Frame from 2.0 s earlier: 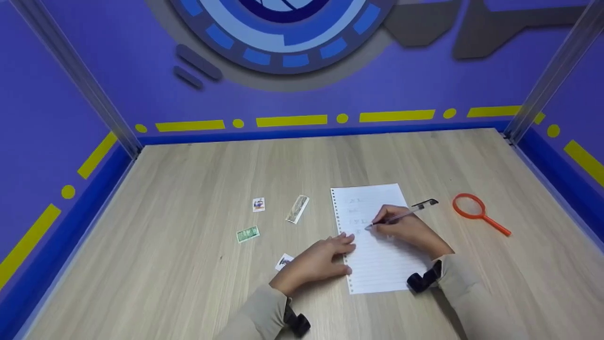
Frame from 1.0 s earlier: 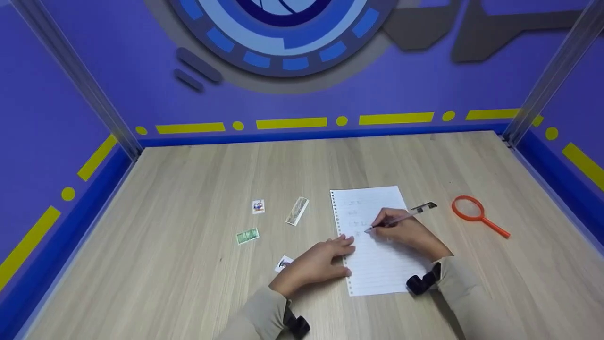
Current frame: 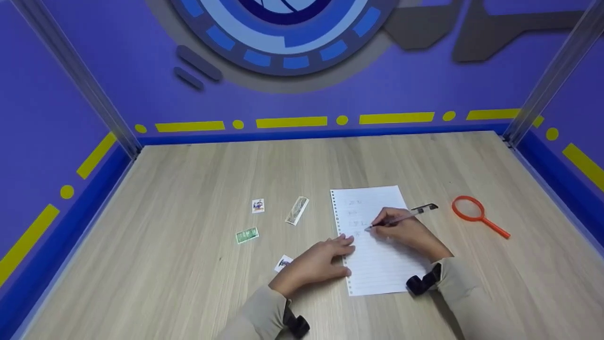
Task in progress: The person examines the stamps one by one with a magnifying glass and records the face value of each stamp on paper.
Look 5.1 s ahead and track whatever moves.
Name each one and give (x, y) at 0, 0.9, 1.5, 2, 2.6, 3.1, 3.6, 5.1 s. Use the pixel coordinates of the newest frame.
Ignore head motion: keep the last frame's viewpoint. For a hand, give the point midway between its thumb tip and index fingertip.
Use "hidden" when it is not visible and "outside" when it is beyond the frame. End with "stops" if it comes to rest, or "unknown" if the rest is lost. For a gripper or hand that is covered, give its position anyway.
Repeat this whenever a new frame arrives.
clear pen with black cap: (402, 217) (402, 217) (403, 216) (402, 217) (401, 217) (403, 215) (406, 214) (439, 207)
right hand: (376, 232) (376, 232) (377, 233) (376, 233) (374, 234) (376, 231) (380, 229) (408, 219)

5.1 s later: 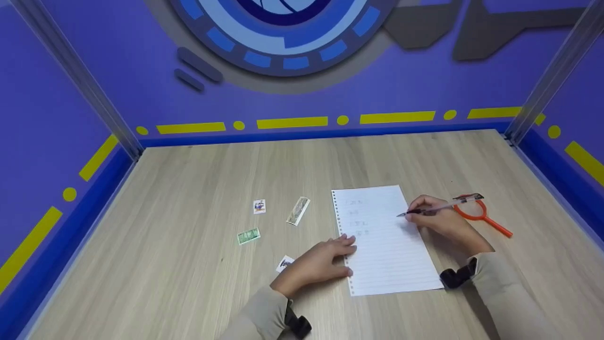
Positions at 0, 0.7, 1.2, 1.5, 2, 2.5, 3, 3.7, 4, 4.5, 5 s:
clear pen with black cap: (441, 206) (454, 204) (465, 202) (467, 203) (467, 208) (465, 212) (458, 220) (447, 235) stops
right hand: (410, 218) (424, 216) (432, 214) (435, 213) (436, 212) (437, 212) (441, 213) stops

